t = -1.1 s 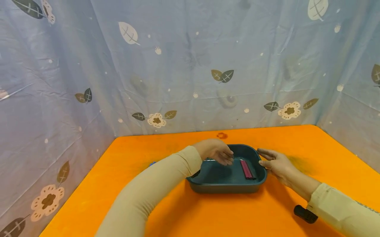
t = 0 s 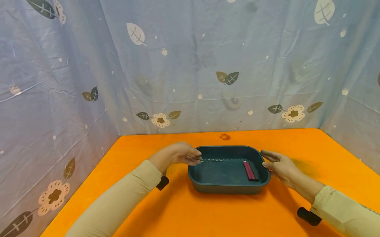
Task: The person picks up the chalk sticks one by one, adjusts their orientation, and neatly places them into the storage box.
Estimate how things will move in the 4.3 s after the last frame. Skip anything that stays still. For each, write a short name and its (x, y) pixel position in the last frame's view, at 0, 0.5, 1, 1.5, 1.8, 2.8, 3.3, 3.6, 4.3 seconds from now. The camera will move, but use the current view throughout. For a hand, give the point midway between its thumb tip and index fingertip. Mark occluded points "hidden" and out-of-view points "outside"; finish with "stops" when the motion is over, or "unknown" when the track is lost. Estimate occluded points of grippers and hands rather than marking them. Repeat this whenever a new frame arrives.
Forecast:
left hand: (202, 155) (189, 155) (181, 156) (171, 156) (165, 157) (150, 163) unknown

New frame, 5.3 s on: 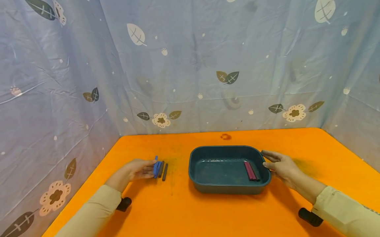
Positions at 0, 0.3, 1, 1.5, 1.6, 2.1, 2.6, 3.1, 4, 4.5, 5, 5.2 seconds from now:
blue chalk stick: (156, 166) (159, 165) (170, 163) (181, 160) (182, 160) (193, 157) (203, 154) (216, 154) (229, 154) (236, 159) (239, 166) (239, 167)
left hand: (156, 165) (159, 164) (172, 163) (182, 160) (184, 159) (194, 156) (206, 154) (219, 154) (233, 153) (239, 159) (242, 165) (242, 166)

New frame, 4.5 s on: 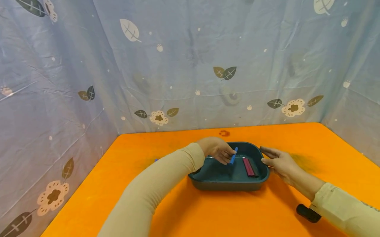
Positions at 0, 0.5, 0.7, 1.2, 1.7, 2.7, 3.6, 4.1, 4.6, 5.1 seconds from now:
blue chalk stick: (234, 155) (237, 162) (238, 164) (241, 168) (244, 167) stops
left hand: (237, 156) (241, 161) (241, 162) (242, 165) (240, 159) (210, 148) (185, 155) (170, 158) (159, 162) (151, 161)

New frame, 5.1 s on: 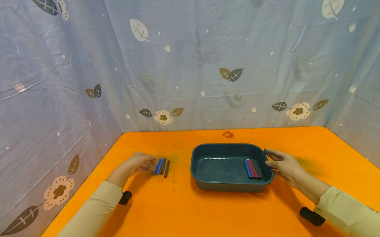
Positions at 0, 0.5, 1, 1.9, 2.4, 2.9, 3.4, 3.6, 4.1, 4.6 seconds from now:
blue chalk stick: (158, 167) (158, 167) (158, 166) (156, 166) (165, 162) (179, 159) (191, 155) (198, 154) (211, 152) (225, 154)
left hand: (155, 160) (153, 161) (158, 167) (157, 167) (166, 162) (179, 160) (192, 156) (199, 155) (213, 153) (227, 155)

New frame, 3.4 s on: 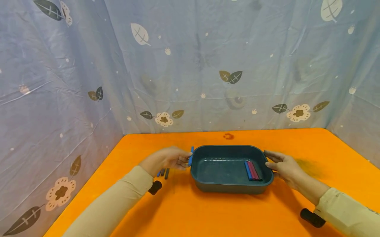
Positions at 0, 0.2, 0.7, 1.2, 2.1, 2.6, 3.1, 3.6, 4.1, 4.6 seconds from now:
blue chalk stick: (191, 156) (197, 156) (211, 154) (225, 155) (240, 167) (242, 170) stops
left hand: (192, 157) (199, 156) (213, 155) (227, 157) (243, 169) (244, 171) (239, 156) (218, 152) (197, 156) (178, 157)

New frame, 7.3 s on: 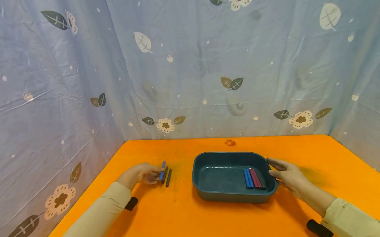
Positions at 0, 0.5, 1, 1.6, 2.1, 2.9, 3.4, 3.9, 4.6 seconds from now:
blue chalk stick: (163, 171) (174, 165) (192, 159) (210, 157) (223, 158) (236, 165) (240, 175) (244, 178) (244, 178)
left hand: (164, 173) (176, 167) (193, 161) (212, 159) (226, 159) (238, 167) (242, 176) (243, 174) (224, 156)

